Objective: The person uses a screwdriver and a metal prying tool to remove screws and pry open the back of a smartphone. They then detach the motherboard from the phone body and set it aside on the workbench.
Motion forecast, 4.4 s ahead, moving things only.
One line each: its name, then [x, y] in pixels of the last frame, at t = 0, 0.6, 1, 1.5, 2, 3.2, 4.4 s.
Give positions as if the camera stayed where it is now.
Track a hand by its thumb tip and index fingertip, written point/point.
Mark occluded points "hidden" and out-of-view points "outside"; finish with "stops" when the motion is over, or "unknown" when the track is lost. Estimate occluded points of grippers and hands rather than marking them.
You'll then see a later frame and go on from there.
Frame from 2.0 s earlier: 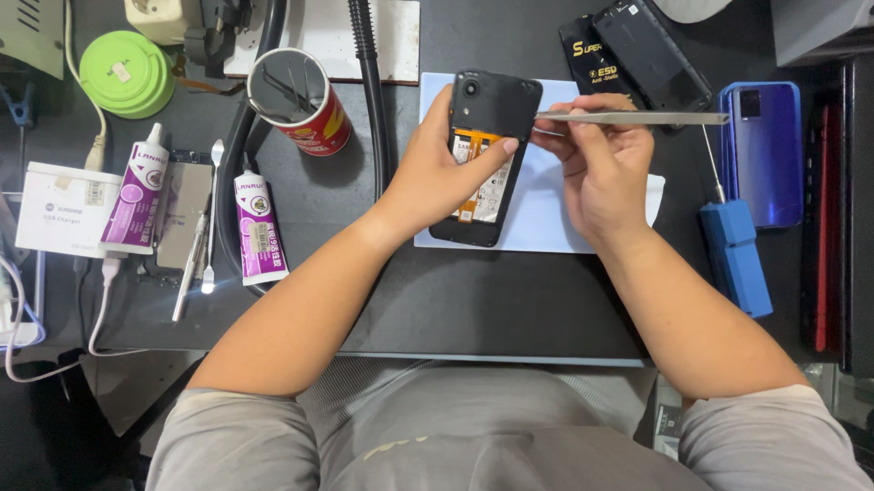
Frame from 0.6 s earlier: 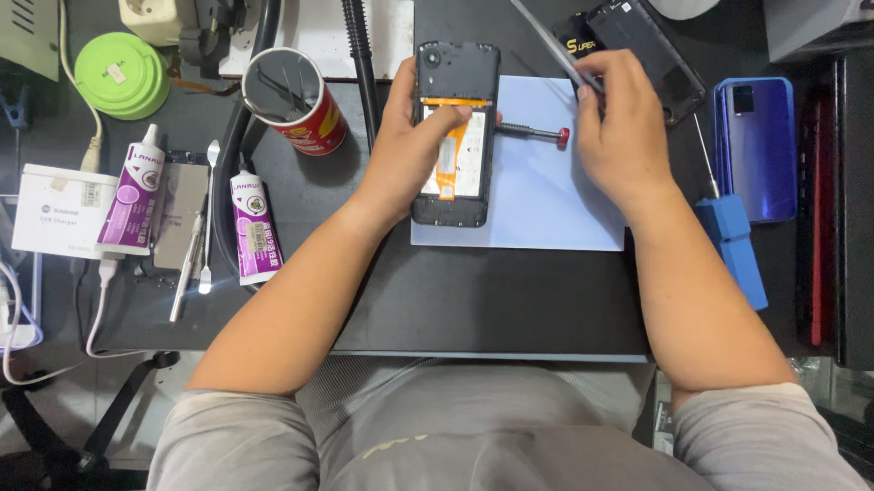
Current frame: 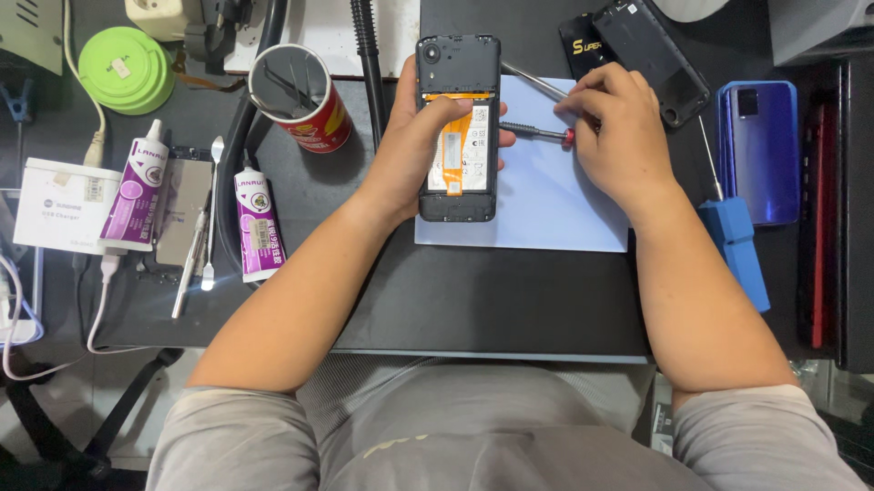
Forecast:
opened black smartphone: [457, 128] [461, 133] [465, 149] [463, 153] stops
precision screwdriver with red cap: [535, 132] [555, 88] [555, 113] [559, 109] stops
small black plastic motherboard cover: [457, 65] [469, 73] [494, 98] [495, 102] stops
left hand: [464, 102]/[455, 52] [430, 71]/[471, 30] [468, 91]/[504, 62] [480, 102]/[508, 66] [489, 110]/[508, 76] [489, 113]/[505, 82] [482, 107]/[502, 80]
right hand: [577, 117]/[560, 114] [554, 108]/[562, 95] [552, 122]/[571, 105] [555, 117]/[575, 101] [557, 116]/[568, 119] [557, 116]/[562, 117] [551, 124]/[579, 102]

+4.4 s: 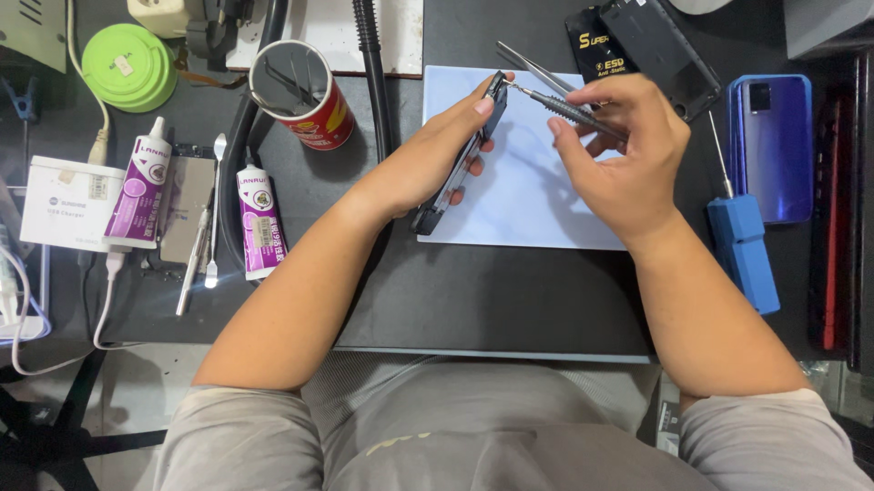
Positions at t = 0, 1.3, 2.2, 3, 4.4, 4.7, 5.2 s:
opened black smartphone: [464, 154] [460, 150] [459, 148] [452, 134] [479, 170] [475, 164] [468, 133]
precision screwdriver with red cap: [568, 110] [567, 108] [559, 103] [592, 162] hidden [571, 125] [571, 125]
small black plastic motherboard cover: [494, 101] [492, 99] [490, 94] [475, 80] [510, 119] [533, 102] [562, 87]
left hand: [487, 102]/[507, 75] [483, 98]/[503, 71] [470, 89]/[499, 67] [455, 73]/[482, 47] [489, 107]/[519, 140] [480, 101]/[520, 128] [445, 71]/[507, 87]
right hand: [556, 120]/[586, 97] [560, 120]/[573, 97] [560, 116]/[564, 92] [604, 172]/[596, 155] [521, 160]/[533, 116] [545, 140]/[559, 104] [584, 115]/[591, 92]

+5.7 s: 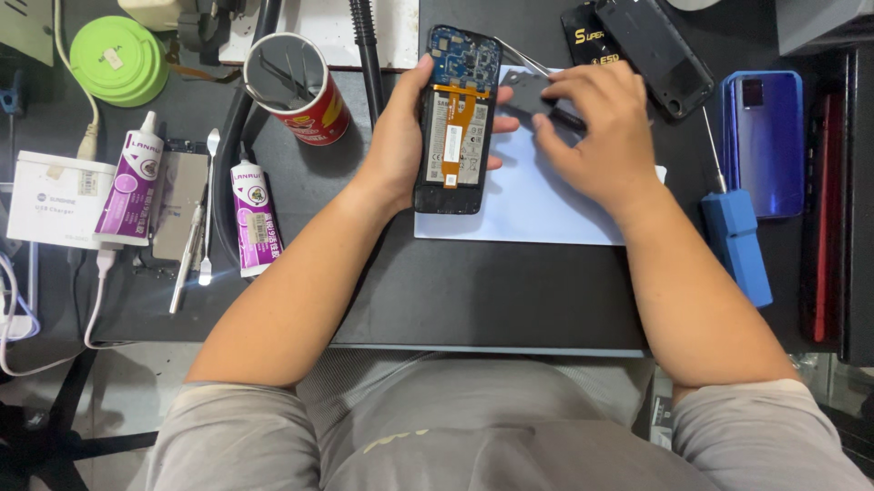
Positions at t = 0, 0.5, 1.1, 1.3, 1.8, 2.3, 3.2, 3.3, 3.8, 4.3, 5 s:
opened black smartphone: [457, 120] [451, 114] [470, 134] [473, 134] [486, 121] [475, 122] [470, 149] [472, 150] [475, 155] [473, 166] [474, 164]
small black plastic motherboard cover: [529, 95] [504, 117] [460, 57] stops
left hand: [424, 54]/[497, 68] [407, 56]/[486, 55] [443, 70]/[513, 93] [448, 72]/[514, 93] [459, 82]/[485, 59] [493, 118]/[479, 89] [481, 118]/[466, 62] [485, 119]/[469, 66] [482, 123]/[464, 75] [474, 130]/[459, 80] [474, 129]/[463, 77]
right hand: [541, 121]/[553, 102] [507, 143]/[515, 119] [523, 123]/[535, 103] [524, 133]/[538, 108] [490, 182]/[484, 119] [472, 195]/[466, 141] [497, 199]/[483, 129] [501, 197]/[487, 126] [499, 203]/[483, 133] [494, 216]/[477, 151] [500, 205]/[482, 144]

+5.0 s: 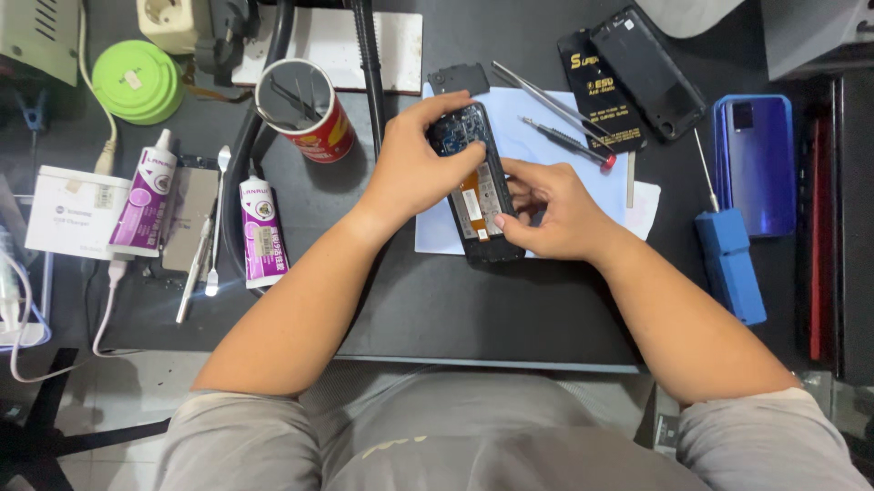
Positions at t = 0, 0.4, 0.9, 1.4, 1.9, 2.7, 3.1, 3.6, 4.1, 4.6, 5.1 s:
opened black smartphone: [474, 180] [464, 190] [463, 196] [465, 198] [481, 174] [478, 175] [476, 177] [474, 182] [474, 183] [478, 173] [480, 172]
left hand: [474, 147]/[464, 98] [467, 155]/[454, 110] [462, 154]/[461, 121] [462, 154]/[465, 133] [457, 138]/[455, 82] [471, 144]/[461, 111] [469, 141]/[462, 117] [466, 141]/[463, 124] [464, 133]/[468, 127] [455, 132]/[468, 101] [456, 143]/[468, 100]
right hand: [499, 221]/[481, 161] [490, 233]/[470, 170] [485, 237]/[462, 176] [488, 240]/[466, 178] [509, 208]/[491, 156] [507, 213]/[488, 156] [506, 217]/[484, 159] [501, 223]/[479, 161] [499, 224]/[478, 162] [507, 212]/[489, 153] [508, 212]/[489, 151]

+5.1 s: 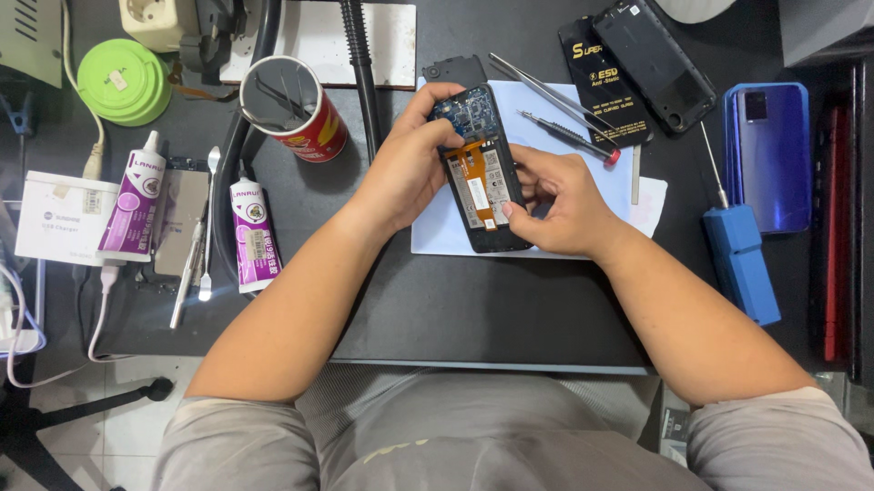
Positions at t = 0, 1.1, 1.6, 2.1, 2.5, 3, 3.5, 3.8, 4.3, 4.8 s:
opened black smartphone: [479, 168] [475, 173] [479, 164] [490, 133] [490, 129] [493, 141] [482, 121] [486, 126] [488, 129] [494, 137]
long metal tweezers: [553, 95] [553, 95] [553, 95] [553, 95] [553, 95] [553, 95] [553, 95] [560, 104] [561, 101] [663, 54]
left hand: [455, 138]/[467, 93] [446, 140]/[460, 96] [445, 114]/[457, 79] [516, 172]/[488, 102] [495, 175]/[472, 95] [490, 186]/[477, 101] [492, 160]/[459, 78] [493, 167]/[464, 84] [493, 169]/[468, 88] [500, 183]/[475, 97]
right hand: [509, 208]/[489, 146] [504, 214]/[482, 151] [506, 202]/[489, 143] [518, 162]/[528, 106] [531, 137]/[551, 96] [537, 131]/[546, 116] [581, 105]/[585, 100] [568, 120]/[581, 110] [574, 106]/[579, 105] [634, 60]/[651, 43]

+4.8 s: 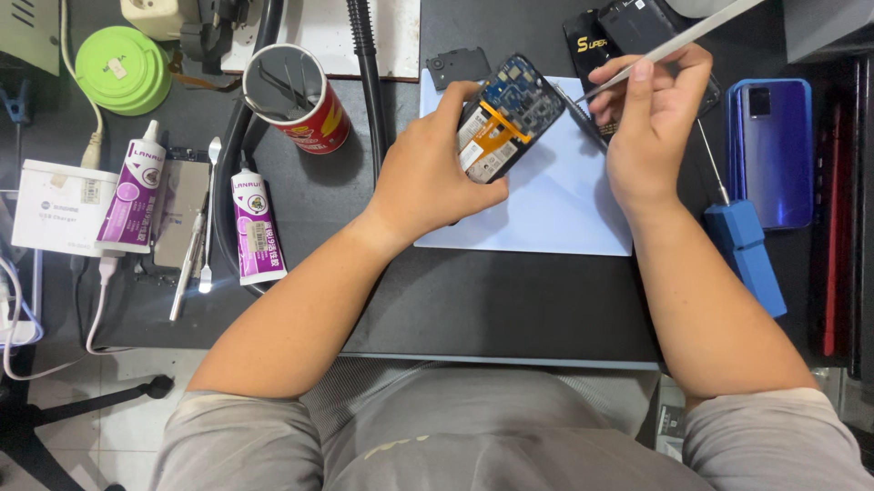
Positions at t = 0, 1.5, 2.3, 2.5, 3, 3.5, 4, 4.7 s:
opened black smartphone: [497, 131] [498, 145] [500, 148] [500, 148] [501, 144] [506, 145] [510, 147] [498, 122]
long metal tweezers: [672, 45] [659, 60] [650, 64] [646, 64] [696, 83] [677, 139] [674, 149] [705, 136]
left hand: [502, 177]/[479, 91] [505, 190]/[493, 109] [506, 194]/[496, 116] [503, 196]/[496, 117] [507, 189]/[495, 110] [507, 188]/[498, 111] [508, 192]/[500, 116] [520, 167]/[483, 90]
right hand: [638, 54]/[655, 38] [603, 87]/[622, 68] [607, 92]/[620, 71] [605, 92]/[618, 73] [615, 95]/[648, 79] [598, 117]/[631, 113] [598, 117]/[633, 114] [638, 114]/[681, 106]

